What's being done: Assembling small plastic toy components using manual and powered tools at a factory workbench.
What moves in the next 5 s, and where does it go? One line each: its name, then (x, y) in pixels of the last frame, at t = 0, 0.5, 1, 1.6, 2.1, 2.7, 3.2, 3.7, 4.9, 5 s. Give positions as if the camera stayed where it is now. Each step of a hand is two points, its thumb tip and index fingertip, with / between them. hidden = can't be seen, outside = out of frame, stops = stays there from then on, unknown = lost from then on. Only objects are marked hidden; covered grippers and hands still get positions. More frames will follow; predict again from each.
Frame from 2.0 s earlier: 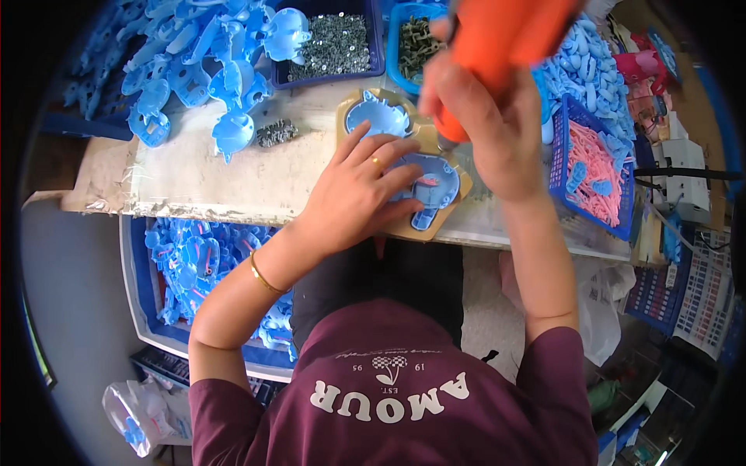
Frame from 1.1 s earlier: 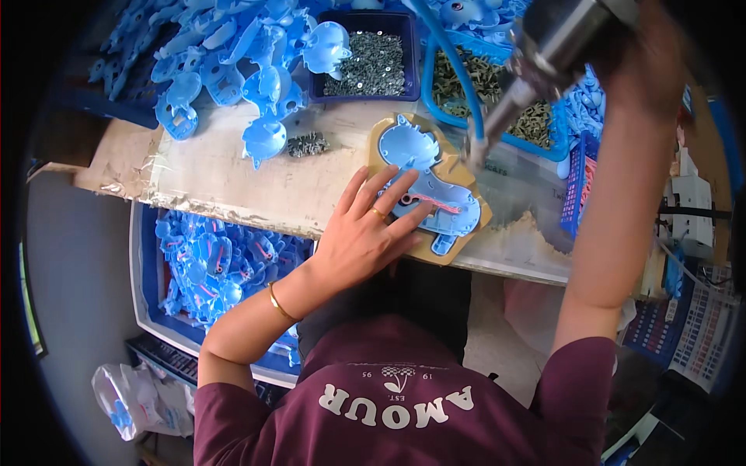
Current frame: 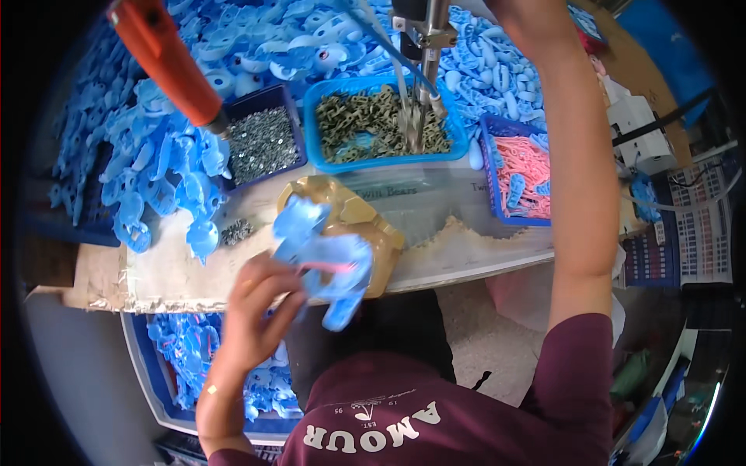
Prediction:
blue toy body shell: (202, 224) (202, 224) (202, 224) (202, 224) (202, 224) (177, 230) (257, 268) (336, 234) (346, 231) (346, 231)
small blue toy leg: hidden (470, 77) (338, 229) (374, 261) (372, 274) stops
small blue toy leg: hidden hidden hidden hidden (344, 253) (329, 265) (335, 279) stops
left hand: (299, 298)/(296, 289) (195, 349)/(178, 311) (355, 243)/(339, 204) (373, 298)/(378, 266) (369, 315)/(375, 302) (190, 244)/(182, 243) (208, 276)/(223, 260) (346, 281)/(321, 214) (365, 267)/(362, 222) (364, 267)/(361, 222)

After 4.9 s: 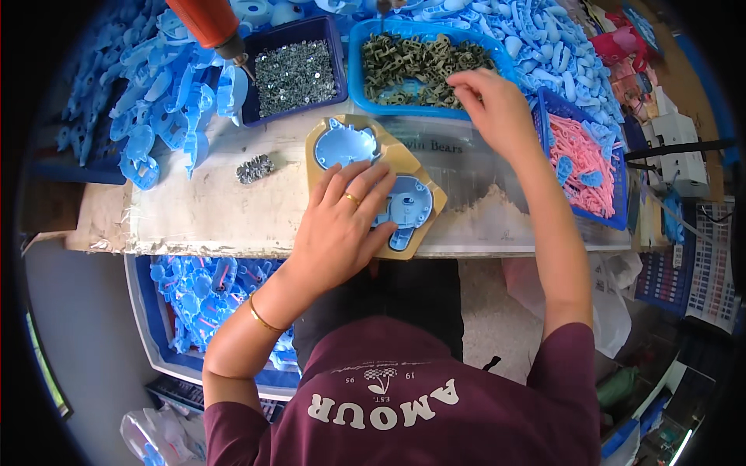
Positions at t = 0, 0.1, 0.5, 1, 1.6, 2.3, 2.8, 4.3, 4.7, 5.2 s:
small dark olive plastic clip: hidden hidden (447, 90) (393, 179) (379, 180) (381, 184) (379, 189) hidden hidden hidden
pink plastic lever: hidden hidden hidden hidden (584, 135) (394, 193) (392, 194) (376, 198) (377, 198) (382, 200)
left hand: (388, 227)/(392, 176) (386, 227)/(391, 176) (391, 208)/(389, 155) (385, 185)/(390, 169) (367, 174)/(374, 160) (372, 168)/(375, 172) (368, 174)/(375, 180) (350, 228)/(356, 205) stops
right hand: (455, 92)/(451, 80) (445, 83)/(443, 74) (451, 83)/(438, 82) (536, 130)/(531, 123) (581, 134)/(584, 129) (405, 204)/(409, 186) (404, 202)/(411, 190) (406, 205)/(407, 199) (406, 207)/(410, 204) (317, 137)/(316, 95)

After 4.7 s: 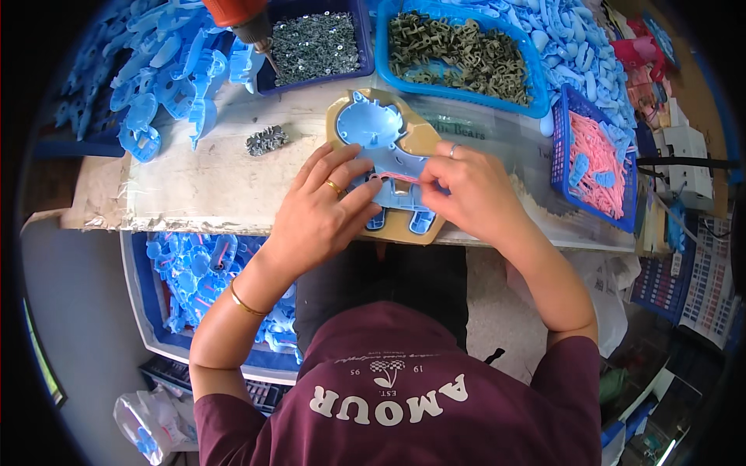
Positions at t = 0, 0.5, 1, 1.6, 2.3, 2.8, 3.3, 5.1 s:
orange electric screwdriver: (237, 12) (237, 12) outside outside outside (488, 13) (520, 58) hidden
metal pneumatic tool with blue hose: outside outside outside outside hidden hidden hidden (469, 60)
left hand: (365, 207)/(376, 183) (369, 203)/(380, 179) (322, 70)/(327, 69) (323, 74)/(326, 68) (386, 130)/(373, 119) (414, 168)/(405, 156) (416, 210)/(418, 186) (375, 218)/(387, 187)
right hand: (427, 189)/(431, 186) (348, 105)/(351, 59) unknown

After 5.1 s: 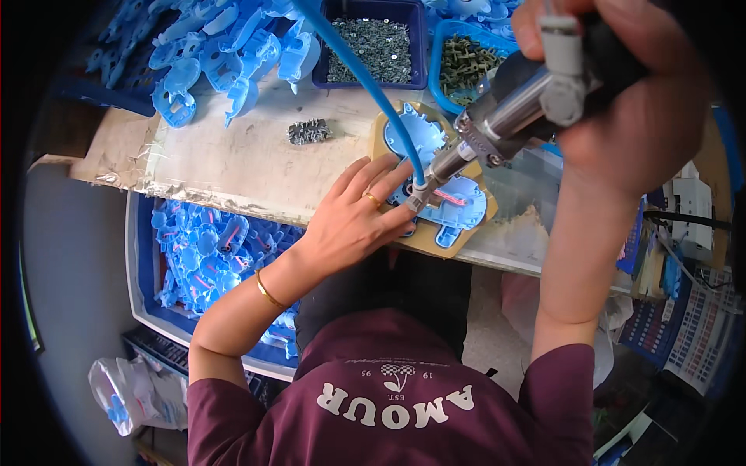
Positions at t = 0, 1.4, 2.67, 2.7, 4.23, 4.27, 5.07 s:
metal pneumatic tool with blue hose: (530, 103) outside stops
blue toy body shell: hidden hidden hidden hidden (289, 43) (289, 43) (429, 167)
small blue toy leg: hidden (577, 109) (460, 205) (458, 206) hidden hidden (448, 237)
left hand: (402, 226)/(420, 199) (177, 266)/(169, 228) (430, 248)/(460, 227) (428, 247)/(459, 227) (299, 72)/(288, 62) (289, 68)/(281, 63) (391, 205)/(377, 126)

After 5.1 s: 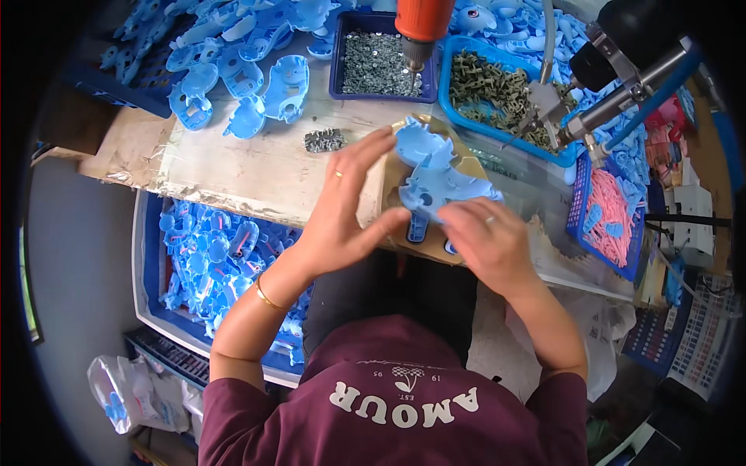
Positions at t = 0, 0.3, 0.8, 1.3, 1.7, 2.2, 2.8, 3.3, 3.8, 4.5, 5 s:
blue toy body shell: (437, 177) (443, 193) (444, 191) (438, 188) stops
small dark olive plastic clip: hidden hidden hidden hidden (525, 106) (471, 184) (456, 191) (455, 194) (468, 193) (452, 200) (415, 189)
pink plastic lever: hidden hidden hidden hidden hidden hidden hidden (612, 207) (509, 207) (473, 210) (428, 200)
left hand: (401, 212)/(390, 138) (427, 239)/(436, 175) (448, 238)/(463, 182) (445, 243)/(459, 183) (449, 236)/(465, 179) (464, 182)/(464, 174) (454, 188)/(459, 180) (451, 191)/(455, 183) (463, 179)/(456, 182) (454, 190)/(450, 196) (398, 155)/(402, 147)
right hand: (452, 230)/(450, 209) (472, 236)/(478, 195) (470, 235)/(479, 192) (502, 109)/(505, 100) (519, 95)/(517, 99) (516, 194)/(509, 183) (591, 190)/(595, 188) (619, 189)/(613, 194) (517, 223)/(511, 215) (471, 218)/(468, 203) (425, 205)/(433, 199)

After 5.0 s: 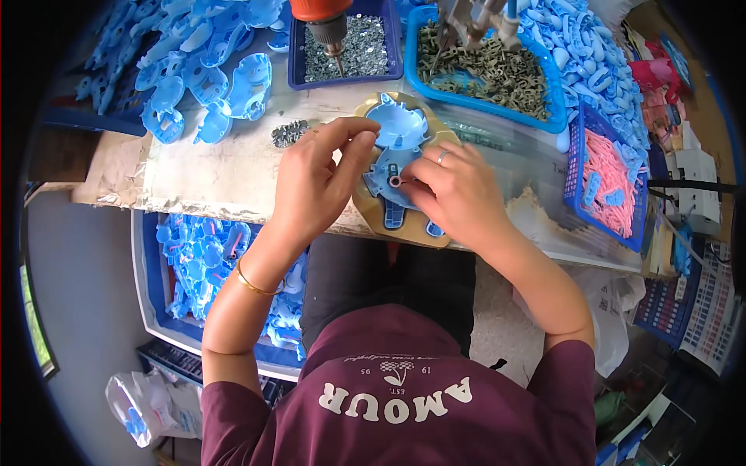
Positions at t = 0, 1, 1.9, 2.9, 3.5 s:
orange electric screwdriver: (323, 14) hidden outside outside (553, 40)
pink plastic lever: (404, 182) (421, 181) stops
left hand: (367, 137)/(371, 129) (388, 211)/(403, 184) (336, 76)/(326, 75) (421, 147)/(413, 132) (450, 194)/(444, 171)
right hand: (406, 187)/(413, 180) (444, 191)/(447, 186) outside (393, 21)/outside (447, 63)/(427, 32)

